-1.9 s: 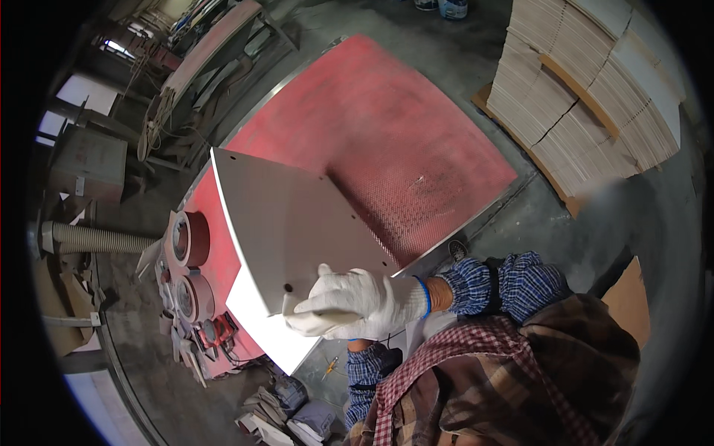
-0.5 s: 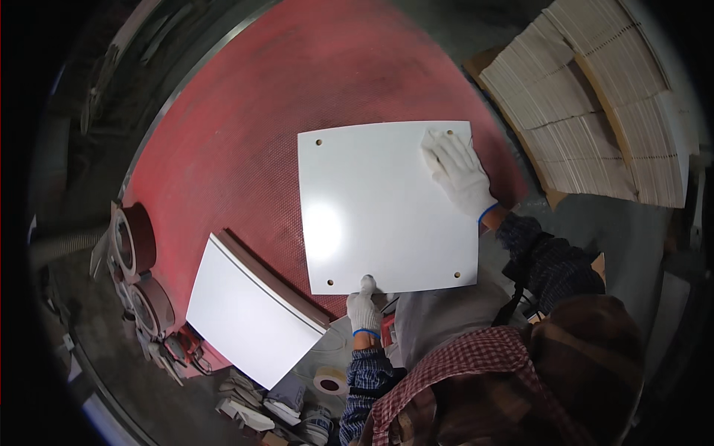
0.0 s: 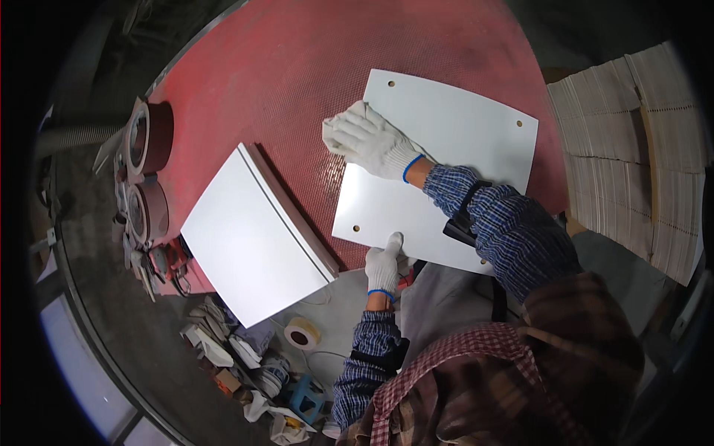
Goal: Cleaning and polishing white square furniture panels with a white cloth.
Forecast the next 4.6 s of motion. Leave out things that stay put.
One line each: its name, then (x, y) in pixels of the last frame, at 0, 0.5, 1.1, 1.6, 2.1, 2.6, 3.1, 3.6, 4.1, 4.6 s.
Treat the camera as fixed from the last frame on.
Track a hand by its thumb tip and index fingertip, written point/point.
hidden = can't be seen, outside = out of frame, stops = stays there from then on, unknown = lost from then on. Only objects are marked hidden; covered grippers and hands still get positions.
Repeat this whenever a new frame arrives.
white cloth: (341, 129) (388, 255) (421, 248) (420, 243) (518, 99) (363, 79) (352, 231) (523, 181) (414, 74) (341, 217)
left hand: (396, 235)/(401, 246) (331, 255)/(381, 233) (377, 224)/(386, 221) (374, 224)/(385, 234) (375, 228)/(389, 234) (385, 232)/(394, 235) (335, 245)/(367, 223) (372, 225)/(383, 224) (375, 232)/(385, 230) (331, 243)/(362, 226)
right hand: (354, 154)/(338, 138) (401, 265)/(383, 252) (437, 262)/(422, 245) (443, 251)/(436, 232) (503, 112)/(507, 87) (365, 104)/(351, 88) (355, 257)/(344, 239) (510, 202)/(511, 175) (410, 96)/(399, 74) (350, 244)/(333, 221)

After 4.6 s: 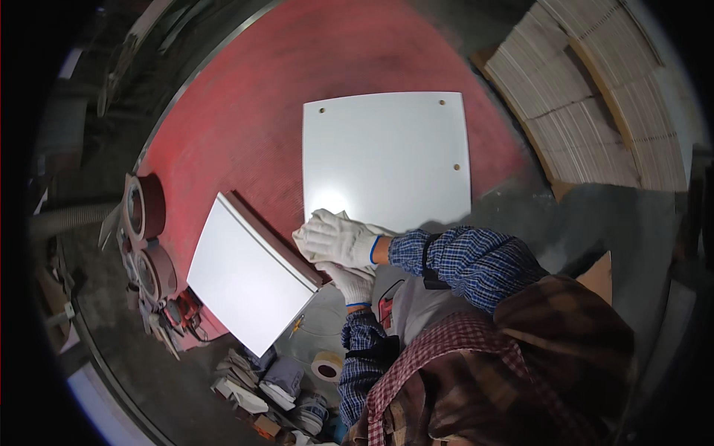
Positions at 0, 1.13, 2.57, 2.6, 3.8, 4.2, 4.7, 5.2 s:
white square panel with drilled holes: (386, 165) (384, 171) (387, 168) (388, 167) (363, 48) (339, 85) (174, 193) (210, 277)
white cloth: (314, 235) (409, 214) (451, 98) (456, 106) outside (491, 23) (387, 182) (323, 255)
left hand: (315, 262)/(341, 241) (348, 238)/(357, 233) (351, 240)/(365, 233) (350, 238)/(364, 231) (368, 195)/(382, 197) (394, 193)/(393, 183) (230, 350)/(208, 294) (228, 336)/(223, 323)
right hand: (328, 257)/(308, 240) (418, 228)/(400, 212) (441, 117)/(433, 97) (450, 122)/(444, 99) outside (443, 2)/outside (344, 139)/(330, 122) (291, 232)/(290, 228)

